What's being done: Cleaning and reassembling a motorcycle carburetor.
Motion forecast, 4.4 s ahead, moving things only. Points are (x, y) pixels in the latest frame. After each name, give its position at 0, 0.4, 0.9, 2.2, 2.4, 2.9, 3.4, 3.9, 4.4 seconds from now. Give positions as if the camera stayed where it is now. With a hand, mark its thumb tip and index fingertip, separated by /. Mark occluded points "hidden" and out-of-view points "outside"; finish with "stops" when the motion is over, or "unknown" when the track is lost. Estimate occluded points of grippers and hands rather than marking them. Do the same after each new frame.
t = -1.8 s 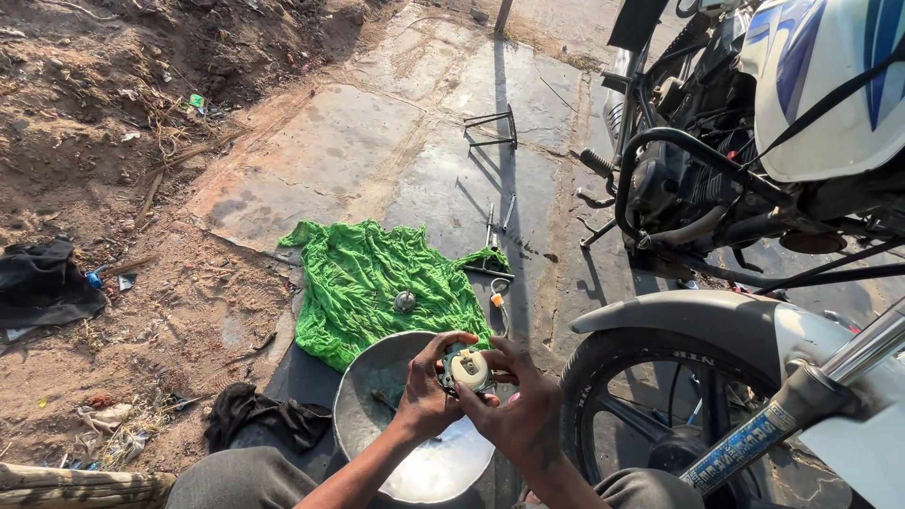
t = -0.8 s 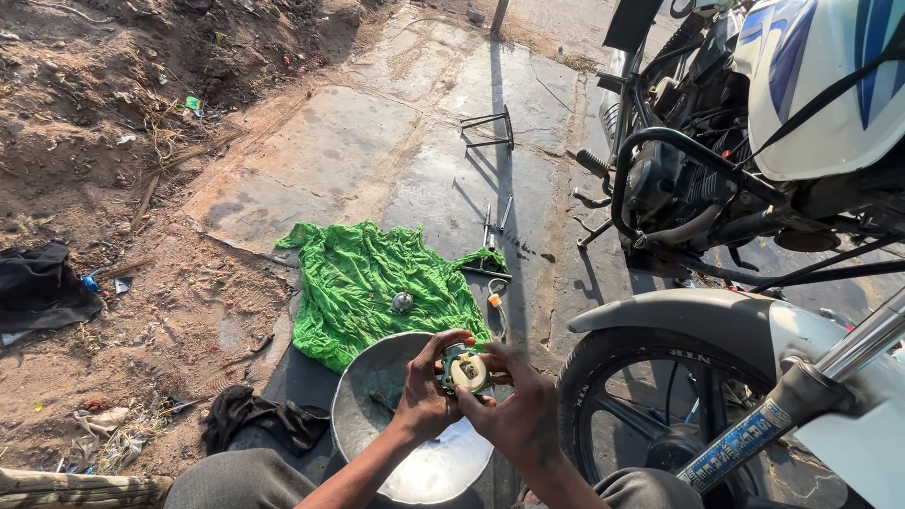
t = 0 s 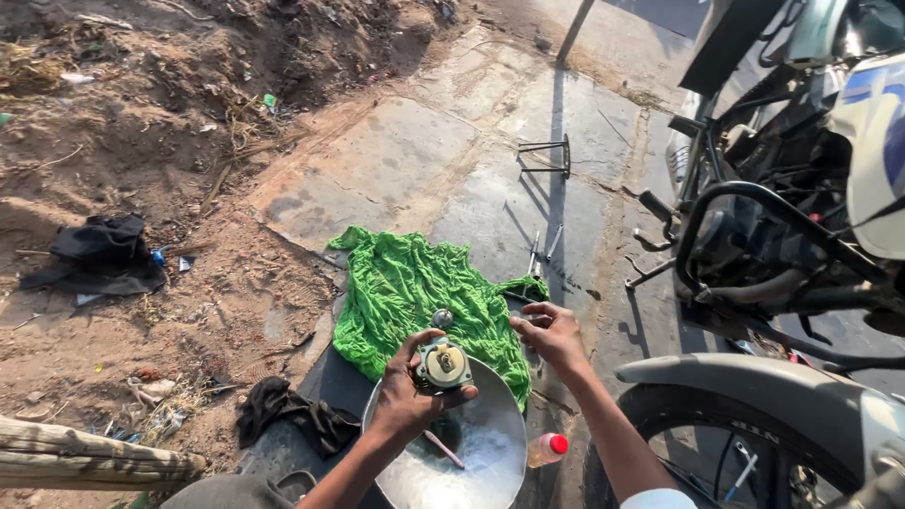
carburetor body with cream float: (443, 368) (390, 386) (424, 411) (427, 404) (436, 427) (446, 433) stops
thin metal float pin: hidden hidden hidden hidden (491, 397) (467, 413) (468, 408) (462, 418) (464, 416)
left hand: (474, 396)/(445, 337) (427, 402)/(386, 349) (422, 395)/(412, 375) (420, 373)/(431, 371) (429, 399)/(446, 395) (444, 409)/(457, 404) stops
right hand: (512, 321)/(521, 313) (448, 345)/(449, 341) (422, 346)/(424, 347) (501, 358)/(495, 355) (504, 408)/(499, 396) (479, 424)/(474, 410) (473, 421)/(470, 408) (466, 425)/(465, 417) (468, 426)/(466, 417)

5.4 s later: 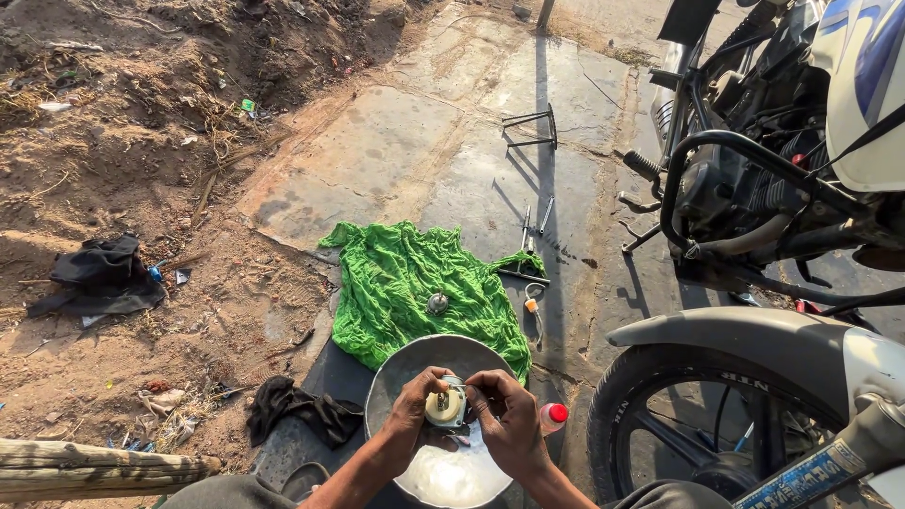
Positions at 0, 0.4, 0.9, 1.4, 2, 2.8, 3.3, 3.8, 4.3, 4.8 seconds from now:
carburetor body with cream float: (445, 406) (439, 398) (443, 395) (445, 401) (452, 406) (456, 410) (462, 410) (464, 414) (462, 420) (466, 426)
thin metal float pin: (462, 386) (465, 386) (467, 386) (470, 385) (465, 385) (469, 394) (475, 390) (475, 392) (473, 399) (477, 409)
left hand: (439, 380)/(454, 378) (429, 378)/(442, 374) (434, 376)/(446, 373) (436, 378)/(451, 374) (446, 384)/(462, 381) (451, 379)/(467, 385) (464, 378)/(472, 386) (463, 376)/(473, 392) (464, 395)/(475, 403) (466, 402)/(474, 398)
right hand: (467, 393)/(466, 388) (451, 444)/(453, 432) (455, 452)/(455, 440) (479, 394)/(479, 388) (474, 392)/(473, 389) (476, 402)/(476, 394) (481, 398)/(481, 390) (479, 399)/(477, 391) (479, 404)/(479, 399) (485, 416)/(485, 410)

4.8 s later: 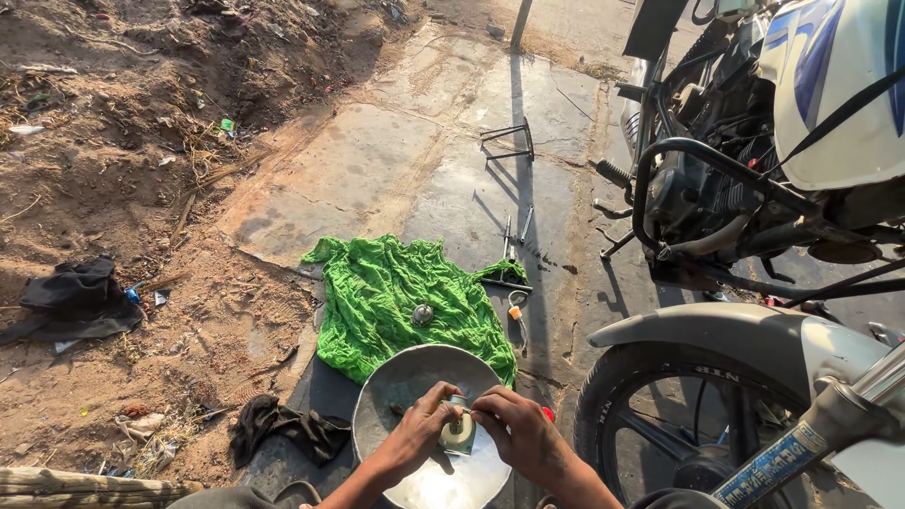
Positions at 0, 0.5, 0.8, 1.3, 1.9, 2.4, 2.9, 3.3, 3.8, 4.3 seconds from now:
carburetor body with cream float: (457, 428) (461, 432) (462, 432) (464, 437) (444, 422) (430, 425) (436, 421) (444, 369) (441, 380) (453, 399)
silver metal float bowl: (421, 314) (421, 314) (421, 314) (421, 314) (421, 314) (440, 329) (454, 303) (470, 284) (489, 363) (469, 401)
left hand: (456, 404)/(464, 401) (452, 396)/(469, 408) (455, 398)/(474, 411) (460, 402)/(477, 417) (474, 445)/(444, 401) (442, 422)/(420, 397) (447, 421)/(425, 391) (472, 390)/(440, 343) (470, 407)/(439, 353) (479, 421)/(453, 369)
right hand: (475, 416)/(475, 411) (483, 420)/(477, 416) (489, 417)/(479, 415) (486, 417)/(478, 417) (473, 359)/(477, 359) (443, 349)/(438, 322) (453, 323)/(461, 297) (506, 311)/(488, 274) (514, 397)/(504, 345) (481, 417)/(486, 374)

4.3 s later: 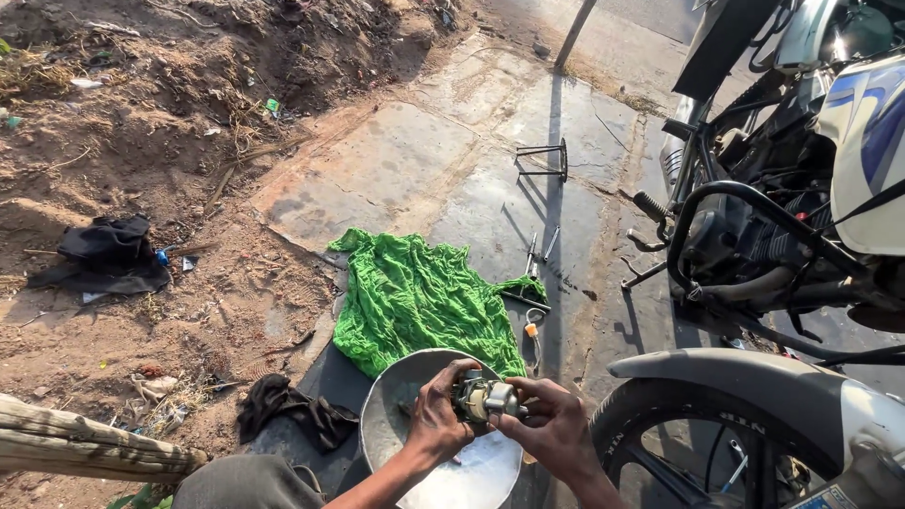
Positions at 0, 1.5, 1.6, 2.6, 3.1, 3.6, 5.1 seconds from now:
carburetor body with cream float: (474, 397) (436, 391) (429, 382) (427, 383) (425, 389) (448, 371) (467, 396)
silver metal float bowl: (501, 400) (456, 354) (451, 338) (454, 337) (451, 348) (458, 349) (477, 408)
left hand: (498, 423)/(478, 368) (468, 405)/(431, 369) (465, 399)/(428, 362) (459, 394)/(419, 362) (456, 398)/(421, 366) (482, 388)/(444, 347) (495, 424)/(466, 370)
right hand: (500, 419)/(508, 377) (447, 353)/(446, 349) (443, 351)/(441, 347) (429, 324)/(424, 324) (432, 332)/(429, 331) (485, 293)/(480, 288) (478, 393)/(479, 387)

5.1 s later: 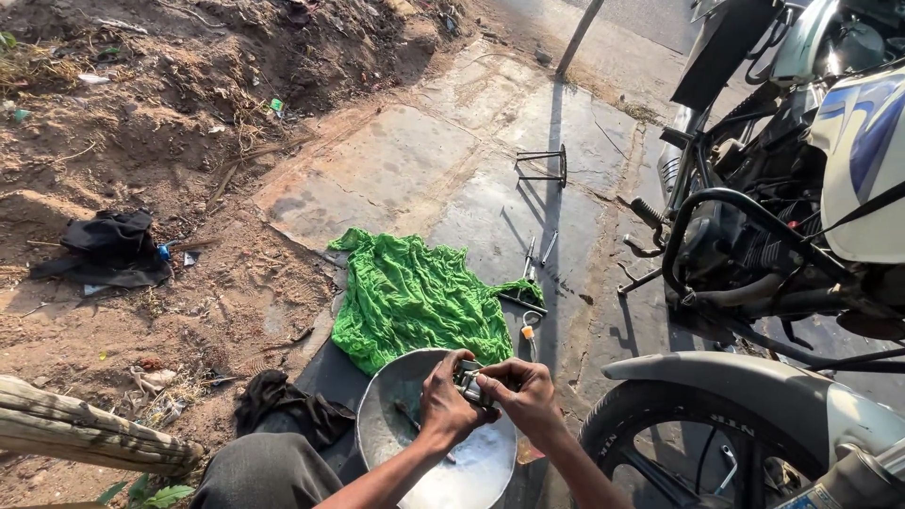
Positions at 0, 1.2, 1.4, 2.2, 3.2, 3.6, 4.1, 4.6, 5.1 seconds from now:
carburetor body with cream float: (471, 383) (475, 377) (473, 374) (490, 371) (489, 379) stops
silver metal float bowl: (485, 386) (492, 379) (492, 374) (507, 374) (508, 381) stops
left hand: (498, 410)/(471, 358) (498, 397)/(471, 356) (501, 390)/(470, 356) (509, 392)/(507, 351) (512, 404)/(518, 369) (510, 407)/(515, 366) (510, 413)/(520, 372) (510, 419)/(518, 378) (512, 420)/(518, 378)
right hand: (482, 380)/(482, 375) (490, 383)/(489, 373) (493, 378)/(490, 364) (513, 379)/(509, 366) (516, 392)/(511, 379) stops

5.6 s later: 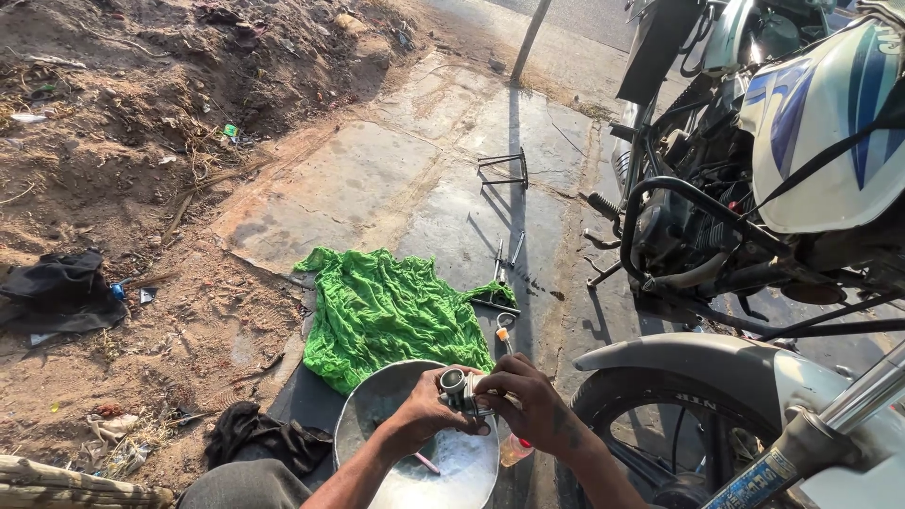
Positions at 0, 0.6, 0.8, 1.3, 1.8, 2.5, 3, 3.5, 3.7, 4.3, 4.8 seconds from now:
carburetor body with cream float: (455, 390) (455, 391) (459, 394) stops
left hand: (481, 431)/(485, 382) (482, 430)/(484, 381) (465, 380)/(483, 371) (470, 379)/(484, 366) (473, 381)/(487, 373) (474, 376)/(486, 375) (477, 382)/(493, 381) (473, 376)/(489, 377) stops

